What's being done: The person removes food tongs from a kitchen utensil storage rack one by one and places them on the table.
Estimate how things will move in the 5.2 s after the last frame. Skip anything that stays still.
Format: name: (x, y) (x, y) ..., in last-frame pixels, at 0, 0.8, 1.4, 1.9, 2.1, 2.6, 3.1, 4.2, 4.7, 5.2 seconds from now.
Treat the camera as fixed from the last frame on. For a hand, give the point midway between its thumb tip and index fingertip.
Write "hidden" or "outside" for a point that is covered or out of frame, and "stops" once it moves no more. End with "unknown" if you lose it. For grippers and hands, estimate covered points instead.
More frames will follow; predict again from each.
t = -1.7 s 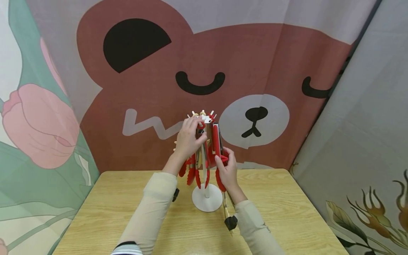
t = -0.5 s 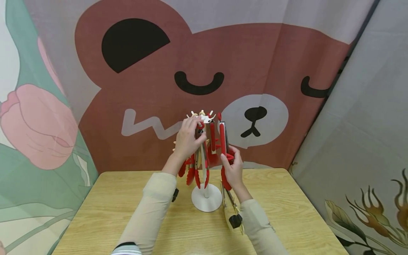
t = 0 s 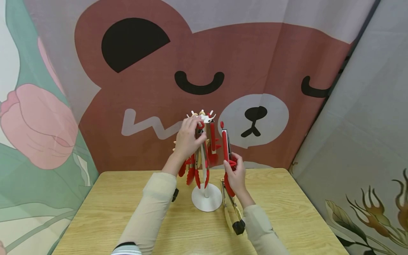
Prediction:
red silicone-tipped steel tongs: (228, 160) (231, 169) (236, 176) (238, 180) (240, 182) (241, 186) (241, 191) (241, 196) stops
right hand: (230, 157) (232, 166) (237, 173) (240, 177) (240, 179) (242, 183) (242, 188) (242, 193) stops

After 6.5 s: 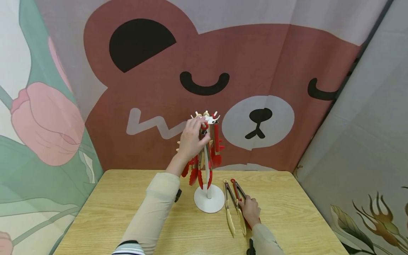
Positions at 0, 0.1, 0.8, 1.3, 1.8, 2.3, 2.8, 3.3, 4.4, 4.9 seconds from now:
right hand: (245, 200) (245, 200) (247, 197) (245, 194) (239, 192) (234, 190) (229, 193) (230, 195) (230, 200) (229, 202)

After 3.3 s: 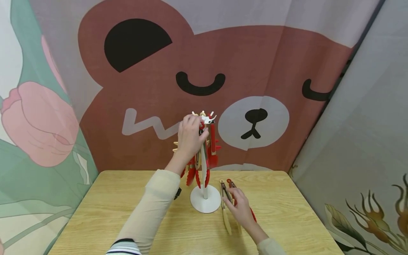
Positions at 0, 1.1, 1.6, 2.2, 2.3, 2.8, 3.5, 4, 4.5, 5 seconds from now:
right hand: (226, 195) (226, 200) (225, 201) (224, 203) (224, 203) (222, 204) stops

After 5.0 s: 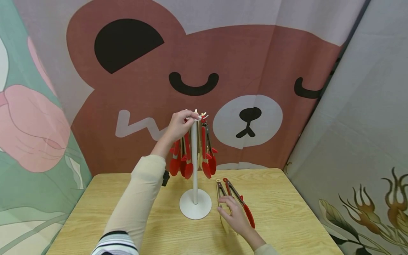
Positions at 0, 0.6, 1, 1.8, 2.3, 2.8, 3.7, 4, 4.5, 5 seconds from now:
right hand: (219, 206) (217, 204) (216, 196) (217, 172) (214, 163) (211, 156) (209, 156) (214, 156) stops

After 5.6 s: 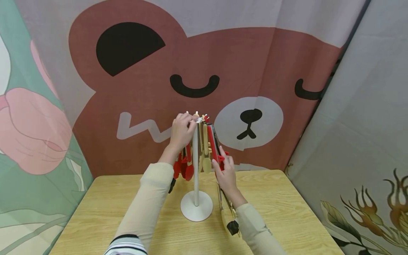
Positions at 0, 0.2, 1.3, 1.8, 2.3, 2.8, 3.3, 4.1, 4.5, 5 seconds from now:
red silicone-tipped steel tongs: (216, 153) (216, 153) (221, 152) (226, 157) (228, 162) (232, 169) (235, 175) (241, 182) (243, 185) (246, 188)
right hand: (218, 154) (219, 155) (222, 153) (226, 157) (230, 162) (234, 169) (236, 174) (242, 182) (244, 186) (248, 189)

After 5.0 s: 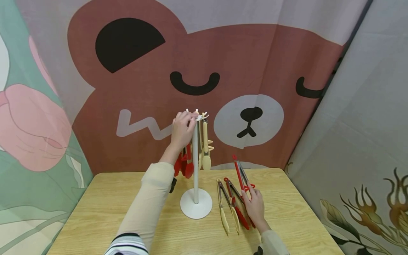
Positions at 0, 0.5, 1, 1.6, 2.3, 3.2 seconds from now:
red silicone-tipped steel tongs: (245, 186) (247, 188) (247, 190) (248, 192) (248, 195) (248, 197)
right hand: (247, 187) (248, 189) (248, 190) (249, 192) (250, 194) (249, 196)

